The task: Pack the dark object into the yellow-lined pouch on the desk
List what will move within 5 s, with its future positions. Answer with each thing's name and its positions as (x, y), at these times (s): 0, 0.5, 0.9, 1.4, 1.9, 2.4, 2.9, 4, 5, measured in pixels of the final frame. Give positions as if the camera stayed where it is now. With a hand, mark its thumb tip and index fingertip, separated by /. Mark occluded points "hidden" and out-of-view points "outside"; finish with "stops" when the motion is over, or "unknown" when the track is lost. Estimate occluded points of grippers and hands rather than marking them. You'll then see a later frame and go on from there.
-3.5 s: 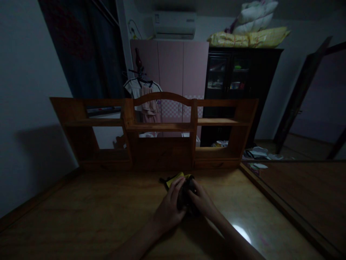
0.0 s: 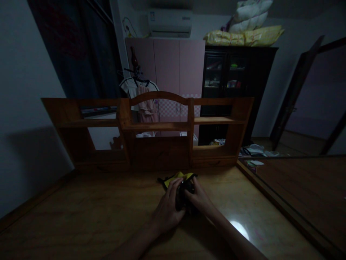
left hand: (181, 206)/(184, 180) (182, 205)/(183, 179) (182, 205)/(183, 180) (184, 205)/(188, 183) (187, 202)/(182, 180) stops

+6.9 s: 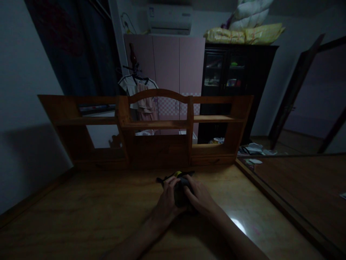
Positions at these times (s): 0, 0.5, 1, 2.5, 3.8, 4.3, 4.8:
yellow and dark grey fabric pouch: (184, 181) (185, 181) (186, 185) (185, 185) (185, 187) stops
left hand: (187, 203)/(180, 180) (185, 200)/(177, 178) (184, 199)/(176, 177) (183, 196)/(175, 176) (183, 198)/(176, 177) stops
right hand: (185, 187)/(182, 178) (185, 182)/(183, 178) (189, 180)/(186, 180) (191, 178)/(190, 178) (187, 182)/(184, 179) (190, 176)/(188, 177) (191, 173)/(190, 176)

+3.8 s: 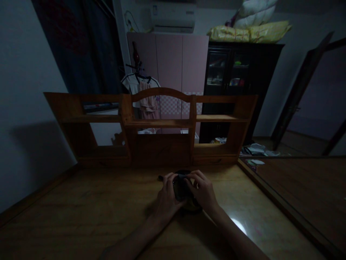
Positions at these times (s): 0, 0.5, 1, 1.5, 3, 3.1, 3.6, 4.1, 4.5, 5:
right hand: (188, 180)/(186, 178) (192, 175)/(190, 176) (193, 172)/(192, 175) (186, 182)/(186, 178) (187, 178)/(186, 181) (187, 179)/(186, 181) (187, 179)/(186, 181) (190, 175)/(189, 179) (193, 174)/(192, 178) (189, 180)/(190, 185)

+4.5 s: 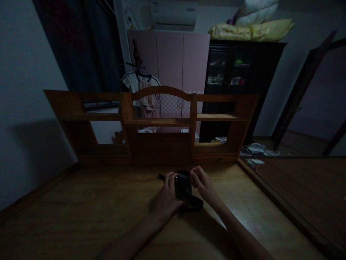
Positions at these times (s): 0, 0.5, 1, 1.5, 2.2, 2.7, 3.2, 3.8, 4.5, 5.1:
dark glossy round object: (180, 187) (180, 188) (180, 188) (180, 188) (180, 188) (181, 189) (181, 189) (181, 191) (182, 191) (184, 193)
left hand: (184, 196)/(179, 175) (184, 197)/(180, 176) (184, 197)/(180, 176) (184, 197)/(180, 175) (183, 198)/(180, 176) (186, 200)/(182, 177) (185, 199)/(181, 177) (187, 200)/(182, 173) (187, 199)/(184, 175) (187, 203)/(188, 177)
right hand: (193, 173)/(192, 177) (189, 179)/(190, 184) (189, 180)/(189, 183) (194, 172)/(196, 180) (190, 176)/(191, 178) (190, 177)/(188, 178) (192, 181)/(192, 184) (187, 184)/(182, 176) (187, 184)/(183, 175) (188, 185)/(184, 178)

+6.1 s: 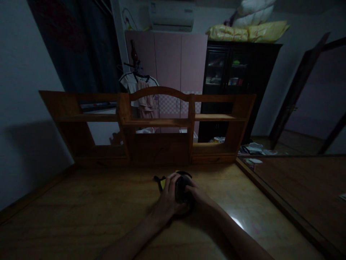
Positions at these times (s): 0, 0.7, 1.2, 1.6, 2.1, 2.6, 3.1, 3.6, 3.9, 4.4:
yellow and dark grey fabric pouch: (184, 186) (183, 187) (183, 189) (184, 195) (184, 196) (184, 199) stops
right hand: (187, 190)/(181, 178) (185, 189)/(181, 177) (186, 180)/(182, 176) (186, 179)/(182, 176) (186, 187)/(183, 179) (187, 188)/(184, 180) (186, 190)/(184, 179) (185, 189)/(184, 179) (185, 186)/(182, 178) (187, 187)/(181, 178)

